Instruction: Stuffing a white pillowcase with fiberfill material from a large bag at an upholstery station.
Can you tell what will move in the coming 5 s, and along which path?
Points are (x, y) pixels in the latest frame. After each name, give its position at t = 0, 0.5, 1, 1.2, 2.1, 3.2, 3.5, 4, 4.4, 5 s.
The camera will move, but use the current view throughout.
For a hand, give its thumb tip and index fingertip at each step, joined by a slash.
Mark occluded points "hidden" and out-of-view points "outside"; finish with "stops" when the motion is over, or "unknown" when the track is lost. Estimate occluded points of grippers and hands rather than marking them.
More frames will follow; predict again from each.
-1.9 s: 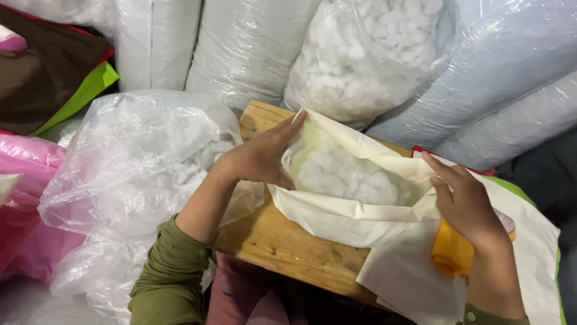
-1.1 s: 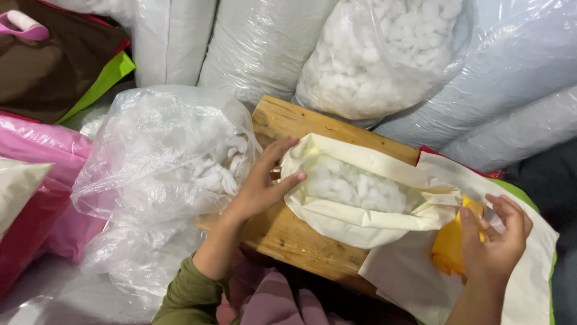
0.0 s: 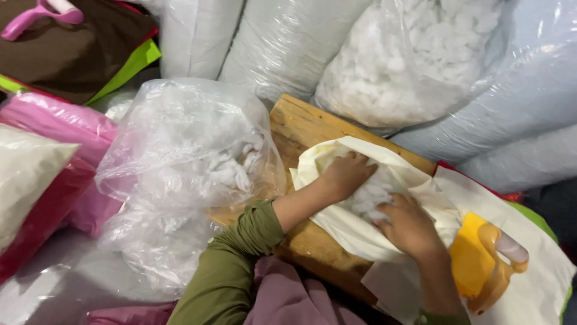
clump of white fiberfill: hidden hidden hidden hidden (235, 157) (388, 191) (380, 188) (375, 168) (409, 173) (382, 145)
left hand: (352, 184)/(373, 165) (266, 206)/(262, 202) (193, 130)/(192, 100) (201, 125)/(202, 99) (235, 193)/(214, 143) (378, 188)/(402, 173) (369, 188)/(385, 178) (354, 162)/(373, 147) (402, 171)/(414, 158) (382, 141)/(392, 121)
right hand: (375, 221)/(376, 209) (287, 224)/(278, 214) (216, 181)/(187, 163) (212, 177)/(197, 171) (228, 170)/(226, 148) (406, 203)/(406, 198) (376, 200)/(377, 194) (364, 219)/(357, 215) (394, 185)/(412, 168) (393, 186)/(390, 184)

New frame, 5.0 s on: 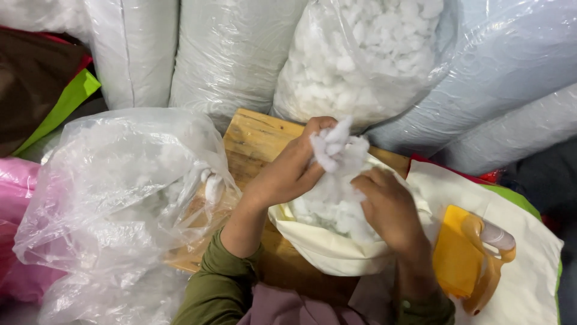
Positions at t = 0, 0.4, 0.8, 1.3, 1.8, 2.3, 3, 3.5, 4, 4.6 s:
clump of white fiberfill: (337, 153) (362, 166) (326, 153) (345, 195) (326, 186) (361, 176) (352, 190) (349, 190) (349, 192) hidden
left hand: (329, 154)/(337, 129) (349, 171)/(364, 150) (308, 163)/(331, 144) (342, 205)/(358, 179) (332, 207)/(337, 177) (371, 186)/(367, 158) (319, 196)/(345, 158) (329, 186)/(359, 168) (334, 197)/(353, 178) (319, 204)/(326, 175)
right hand: (360, 193)/(357, 191) (364, 204)/(388, 166) (417, 213)/(404, 206) (354, 216)/(352, 207) (370, 217)/(363, 193) (349, 207)/(370, 176) (388, 206)/(386, 197) (369, 190)/(366, 190) (352, 199)/(351, 201) (331, 200)/(329, 178)

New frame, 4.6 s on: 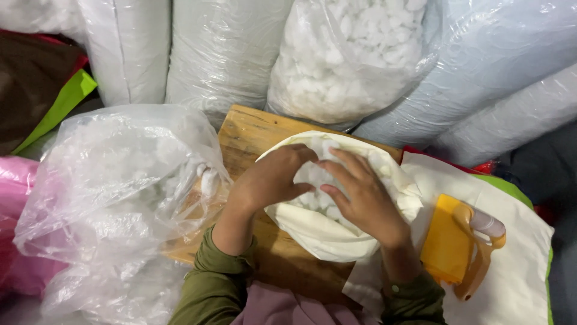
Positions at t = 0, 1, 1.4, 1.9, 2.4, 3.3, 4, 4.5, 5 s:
cream fabric pillowcase: (337, 197) (337, 197) (337, 197) (338, 227) (339, 228) (353, 185) (347, 195) (341, 199) (328, 195)
left hand: (309, 190)/(316, 162) (234, 178)/(249, 169) (271, 179)/(285, 177) (245, 200)/(263, 185) (242, 171)/(254, 162) (253, 113)/(270, 107) (260, 138)/(270, 123) (265, 153)/(277, 149) (288, 178)/(289, 174)
right hand: (321, 186)/(319, 165) (426, 215)/(417, 202) (422, 210)/(403, 222) (471, 218)/(444, 205) (468, 220)/(450, 206) (507, 154)/(468, 152) (484, 183)/(472, 173) (457, 180)/(459, 169) (357, 227)/(352, 210)

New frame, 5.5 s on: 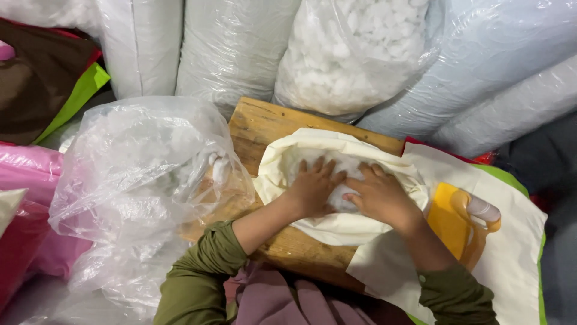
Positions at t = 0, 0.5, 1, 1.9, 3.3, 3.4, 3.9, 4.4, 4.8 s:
left hand: (333, 211)/(344, 176) (350, 204)/(357, 183) (335, 192)/(343, 168) (316, 171)/(315, 158) (280, 178)/(258, 146) (281, 201)/(263, 167) (147, 170)/(135, 138) (186, 192)/(183, 178) (178, 217)/(148, 158)
right hand: (346, 195)/(343, 182) (359, 222)/(360, 194) (362, 212)/(359, 200) (347, 209)/(333, 201) (447, 197)/(468, 185) (446, 211)/(458, 203) (185, 194)/(176, 177) (201, 147)/(198, 140) (187, 192)/(184, 177)

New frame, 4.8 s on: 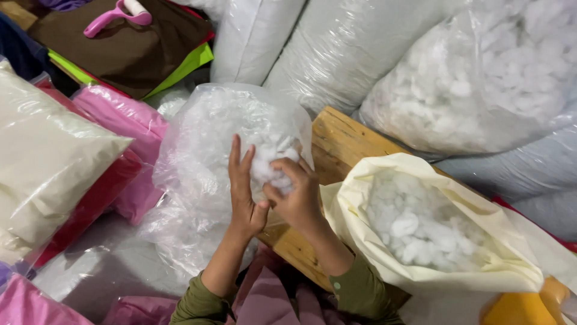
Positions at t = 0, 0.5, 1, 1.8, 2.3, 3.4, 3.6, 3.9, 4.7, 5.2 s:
clump of white fiberfill: (274, 168) (466, 237) (462, 216) (414, 175) (425, 188) (450, 201) (463, 214) (458, 210) (451, 241) (445, 220)
left hand: (268, 209)/(252, 145) (457, 236)/(491, 222) (461, 244)/(497, 183) (425, 180)/(447, 156) (428, 196)/(459, 159) (430, 209)/(472, 184) (465, 224)/(483, 210) (442, 211)/(459, 212) (429, 234)/(458, 226) (423, 227)/(462, 192)
right hand: (268, 184)/(270, 170) (453, 253)/(473, 232) (459, 223)/(480, 231) (424, 226)/(407, 212) (454, 220)/(446, 202) (512, 232)/(505, 217) (453, 233)/(474, 223) (476, 234)/(474, 242) (467, 234)/(459, 235) (462, 240)/(474, 214)

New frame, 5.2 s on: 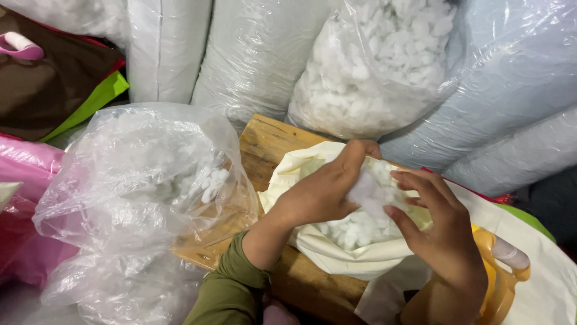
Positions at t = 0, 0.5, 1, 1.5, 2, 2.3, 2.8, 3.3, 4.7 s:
clump of white fiberfill: (368, 190) (380, 211) (390, 187) (367, 195) (357, 189) hidden hidden hidden hidden
left hand: (352, 202)/(375, 158) (361, 207)/(389, 192) (340, 175)/(352, 171) (341, 189)/(344, 186) (345, 190)/(353, 176) (332, 185)/(342, 158) (328, 184)/(331, 166) (349, 192)/(349, 162) (271, 190)/(270, 171)
right hand: (389, 206)/(392, 178) (393, 205)/(388, 202) (447, 199)/(438, 192) (375, 200)/(370, 196) (358, 200)/(353, 185) (382, 185)/(375, 172) (382, 187)/(375, 180) (405, 196)/(403, 190) (457, 214)/(460, 192)

